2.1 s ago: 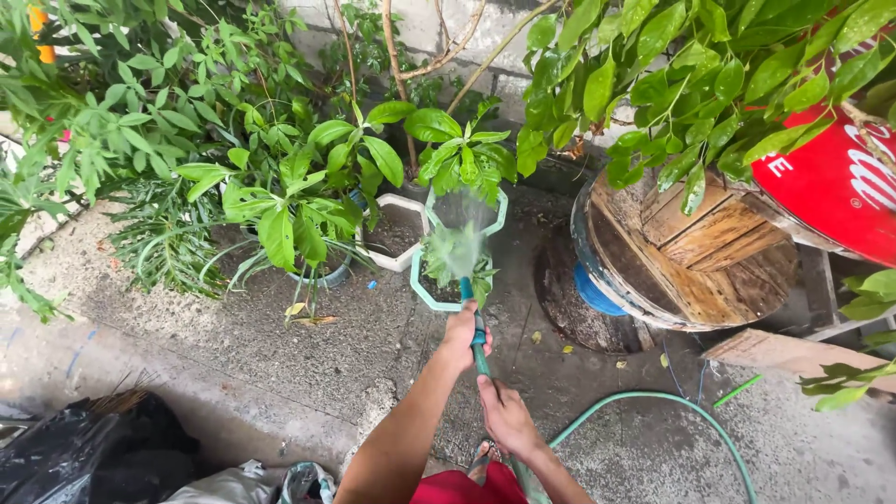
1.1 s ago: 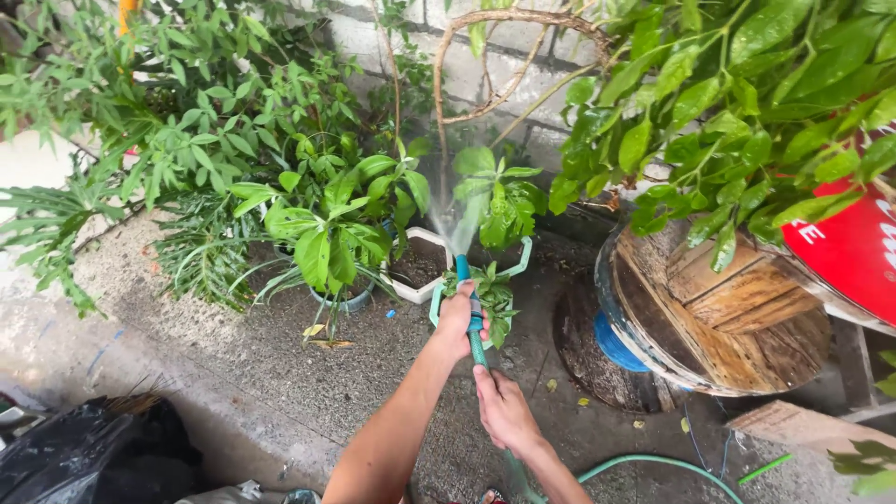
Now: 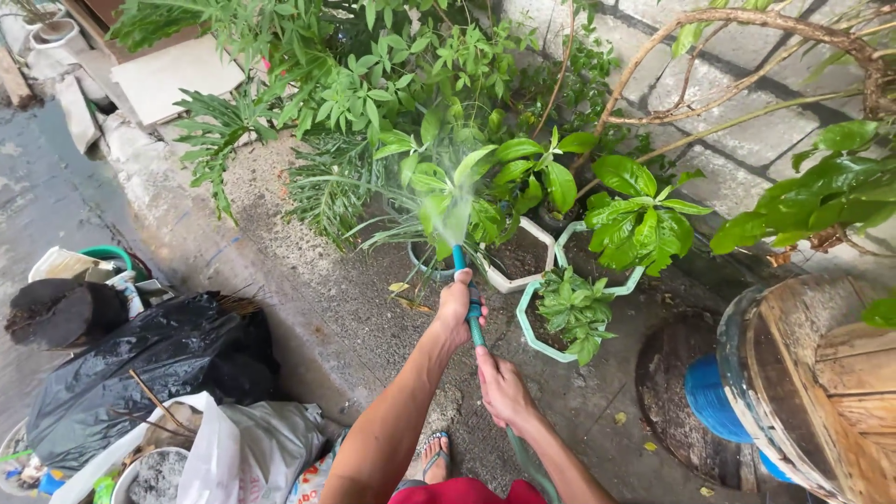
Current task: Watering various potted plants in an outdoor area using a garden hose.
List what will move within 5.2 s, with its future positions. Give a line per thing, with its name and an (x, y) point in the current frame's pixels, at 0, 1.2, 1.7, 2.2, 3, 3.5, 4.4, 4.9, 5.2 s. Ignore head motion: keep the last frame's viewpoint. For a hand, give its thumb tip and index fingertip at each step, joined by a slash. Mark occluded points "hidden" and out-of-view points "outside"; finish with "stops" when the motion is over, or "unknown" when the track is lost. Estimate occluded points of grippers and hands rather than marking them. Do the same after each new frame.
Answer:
green garden hose with teal spray nozzle: (476, 332) (521, 337) (513, 281) (525, 214) (551, 125) (576, 103) (497, 100) (494, 123) (509, 177)
left hand: (467, 268)/(474, 287) (516, 275)/(522, 295) (524, 225)/(526, 247) (543, 155)/(540, 180) (578, 48)/(573, 77) (607, 9)/(603, 42) (502, 26)/(507, 48) (503, 62)/(507, 84) (517, 127)/(520, 145)
right hand: (482, 349)/(485, 381) (527, 357)/(525, 391) (513, 295)/(506, 324) (518, 228)/(508, 257) (545, 143)/(530, 171) (572, 119)/(554, 152) (497, 114)/(487, 145) (494, 136)/(484, 166) (507, 186)/(498, 211)

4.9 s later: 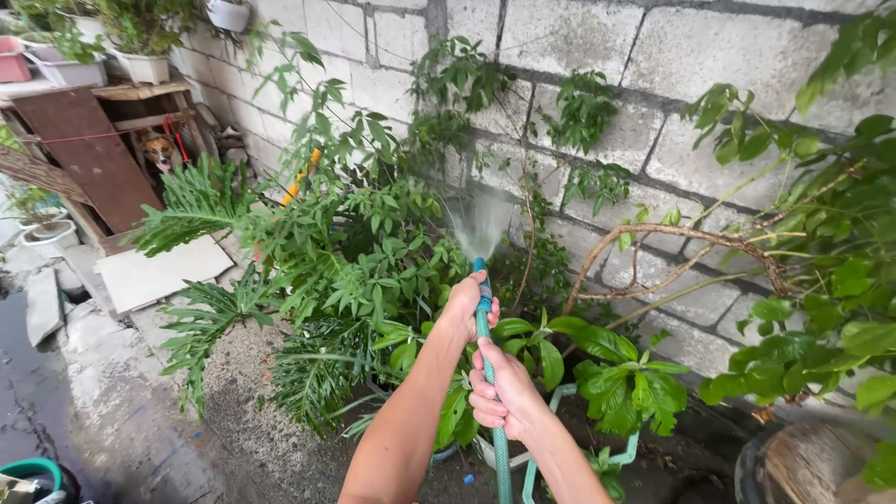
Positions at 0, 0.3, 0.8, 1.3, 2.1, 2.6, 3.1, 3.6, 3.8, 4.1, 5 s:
green garden hose with teal spray nozzle: (482, 323) (497, 367) (505, 443) outside outside outside outside outside outside outside outside
left hand: (482, 272)/(487, 287) (498, 319)/(502, 335) (504, 396)/(511, 416) (509, 448)/(513, 471) (464, 446)/(472, 467) (450, 451)/(456, 467) (454, 454)/(461, 475) (444, 454)/(453, 474) (444, 454)/(451, 473) (451, 452)/(458, 470) (493, 445)/(498, 466)
right hand: (486, 340)/(480, 366) (500, 381)/(494, 406) (510, 453)/(505, 483) outside outside outside outside outside outside outside outside

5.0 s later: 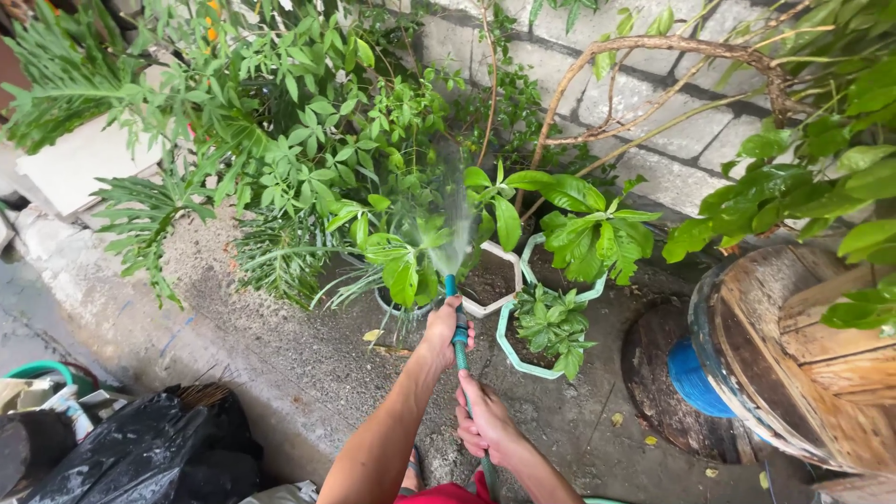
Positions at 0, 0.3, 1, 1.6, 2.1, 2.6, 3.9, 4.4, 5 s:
green garden hose with teal spray nozzle: (461, 356) (478, 359) (536, 381) (548, 409) (533, 429) (527, 438) (540, 418) (547, 402) (534, 404)
left hand: (457, 295)/(464, 312) (481, 299)/(484, 317) (553, 323)/(549, 339) (572, 358)/(567, 377) (551, 384)/(545, 399) (546, 391)/(540, 405) (556, 359)/(552, 378) (563, 333)/(561, 354) (548, 341)/(545, 359)
right hand: (466, 371)/(462, 402) (483, 375)/(477, 408) (539, 400)/(524, 430) (552, 426)/(533, 454) (542, 444)/(522, 470) (536, 451)/(517, 477) (546, 438)/(529, 468) (551, 425)/(536, 458) (540, 425)/(525, 456)

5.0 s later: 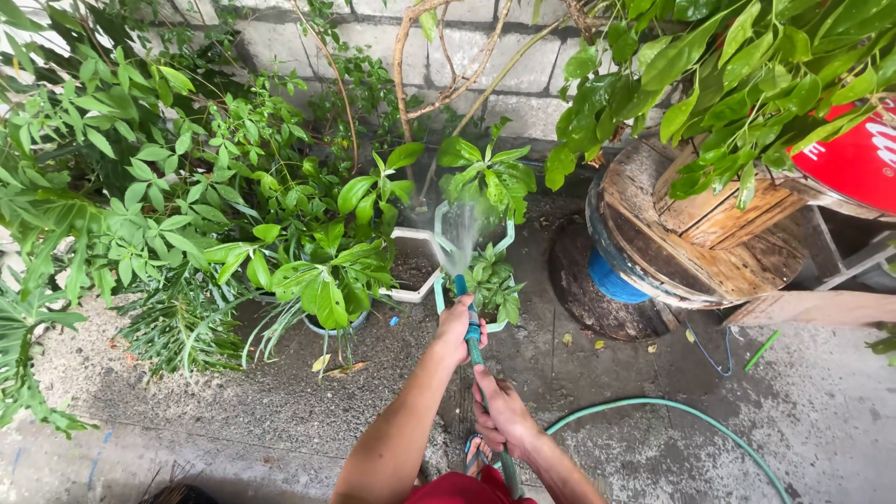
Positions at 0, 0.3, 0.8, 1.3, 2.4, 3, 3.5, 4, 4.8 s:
green garden hose with teal spray nozzle: (475, 351) (478, 363) (482, 375) (483, 382) (482, 386) (491, 370) (479, 344) (461, 326) (422, 322)
left hand: (469, 293)/(473, 309) (474, 307)/(479, 323) (480, 322)/(482, 339) (482, 332)/(483, 349) (477, 335)/(480, 352) (486, 311)/(490, 326) (473, 277)/(477, 294) (454, 261)/(458, 277) (405, 258)/(413, 274)
right hand: (482, 366)/(481, 398) (485, 376)/(483, 407) (489, 387)/(486, 417) (490, 392)/(491, 423) (490, 399)/(491, 430) (497, 387)/(495, 419) (488, 363)/(486, 396) (468, 344)/(470, 377) (429, 337)/(435, 368)

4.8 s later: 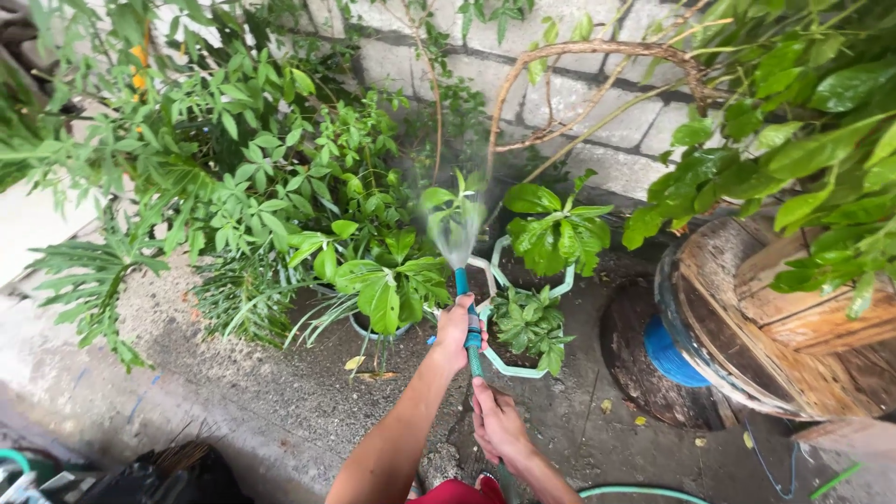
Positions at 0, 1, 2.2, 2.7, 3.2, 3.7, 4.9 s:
green garden hose with teal spray nozzle: (475, 361) (417, 365) (496, 340) (478, 290) (461, 263) (442, 244) (397, 241)
left hand: (469, 293)/(474, 310) (395, 303)/(406, 315) (497, 270)/(500, 283) (471, 215)/(474, 229) (450, 184)/(457, 201) (429, 160)/(437, 178) (363, 161)/(381, 175)
right hand: (480, 379)/(479, 412) (424, 381)/(432, 412) (503, 358)/(498, 390) (485, 308)/(481, 339) (466, 284)/(465, 315) (450, 265)/(452, 297) (409, 261)/(416, 293)

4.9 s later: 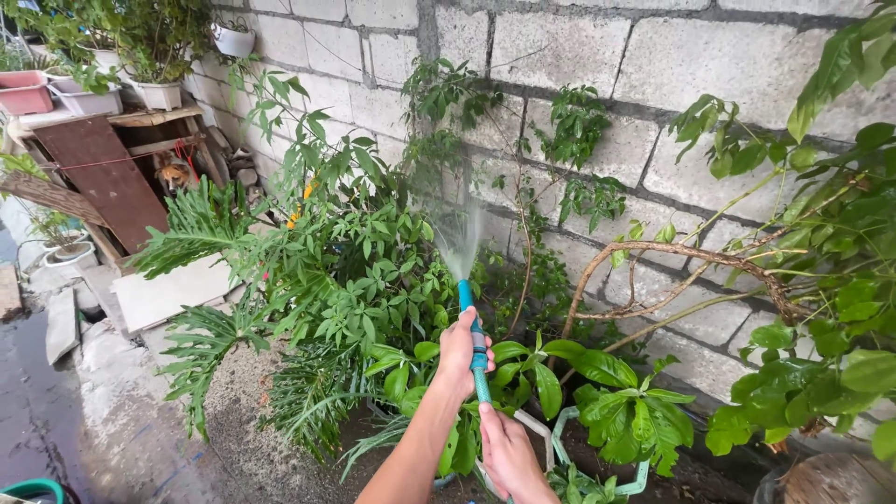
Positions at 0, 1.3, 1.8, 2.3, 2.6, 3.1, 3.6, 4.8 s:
green garden hose with teal spray nozzle: (480, 384) (466, 418) (456, 479) outside outside outside outside (421, 440)
left hand: (469, 308)/(479, 322) (456, 352)/(466, 369) (443, 408)/(451, 430) (431, 469)/(441, 492) (426, 483)/(434, 503) (390, 468)/(402, 488) (349, 448)/(361, 466) (422, 381)/(428, 399)
right hand: (487, 406)/(486, 441) (470, 445)/(467, 472) (464, 502)/outside outside outside outside outside outside

